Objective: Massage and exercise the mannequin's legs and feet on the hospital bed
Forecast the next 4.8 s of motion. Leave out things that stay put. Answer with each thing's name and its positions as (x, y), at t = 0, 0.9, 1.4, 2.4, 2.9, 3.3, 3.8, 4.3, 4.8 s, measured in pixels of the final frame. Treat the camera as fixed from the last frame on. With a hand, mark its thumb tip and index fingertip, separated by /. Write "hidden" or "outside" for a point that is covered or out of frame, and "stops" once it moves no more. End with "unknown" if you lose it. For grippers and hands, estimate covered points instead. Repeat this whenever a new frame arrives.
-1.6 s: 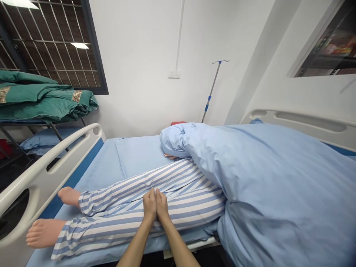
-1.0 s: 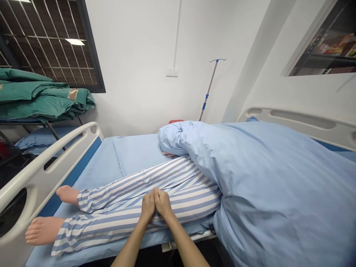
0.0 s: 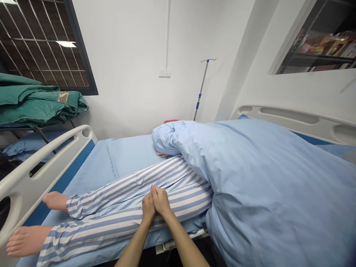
left hand: (152, 190)/(157, 198) (158, 188)/(161, 198) (161, 189)/(166, 196) (167, 186)/(172, 195) (174, 182)/(176, 191) (174, 185)/(179, 194) (183, 177)/(184, 188) (180, 181)/(184, 189) (183, 178)/(186, 188)
right hand: (153, 188)/(151, 197) (163, 185)/(162, 195) (163, 187)/(161, 195) (170, 185)/(168, 194) (178, 181)/(177, 191) (175, 183)/(174, 191) (186, 180)/(181, 188) (183, 178)/(182, 188) (187, 180)/(184, 188)

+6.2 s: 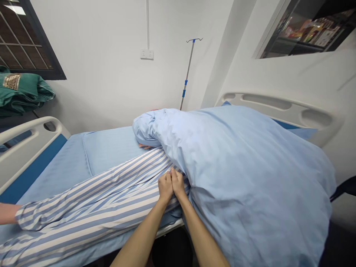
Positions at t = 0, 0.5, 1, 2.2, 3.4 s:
left hand: (168, 172)/(172, 181) (170, 175)/(171, 185) (90, 199)/(88, 208) (26, 248)/(35, 241) (34, 242)/(41, 238)
right hand: (172, 168)/(172, 178) (177, 168)/(173, 174) (172, 170)/(172, 177) (120, 197)/(120, 196) (24, 224)/(23, 213)

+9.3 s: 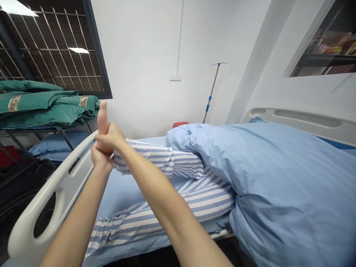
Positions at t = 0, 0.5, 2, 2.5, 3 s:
mannequin leg in striped pajamas: (161, 159) (155, 171) (149, 180) stops
left hand: (99, 144)/(107, 143) (111, 180)/(108, 183) unknown
right hand: (96, 136)/(107, 129) (91, 176)/(99, 165) unknown

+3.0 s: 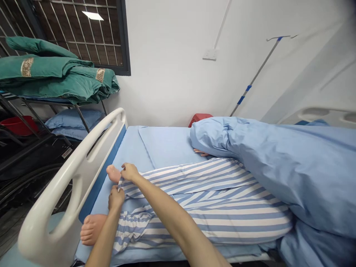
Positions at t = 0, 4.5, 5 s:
mannequin leg in striped pajamas: (195, 224) (206, 215) (234, 209)

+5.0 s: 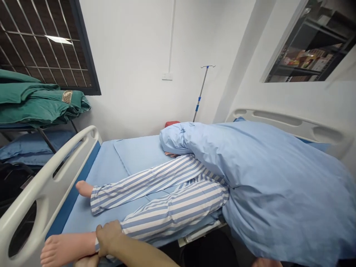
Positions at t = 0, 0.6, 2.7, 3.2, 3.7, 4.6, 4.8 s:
mannequin leg in striped pajamas: (161, 182) (173, 160) (148, 222) (148, 223) (149, 226) stops

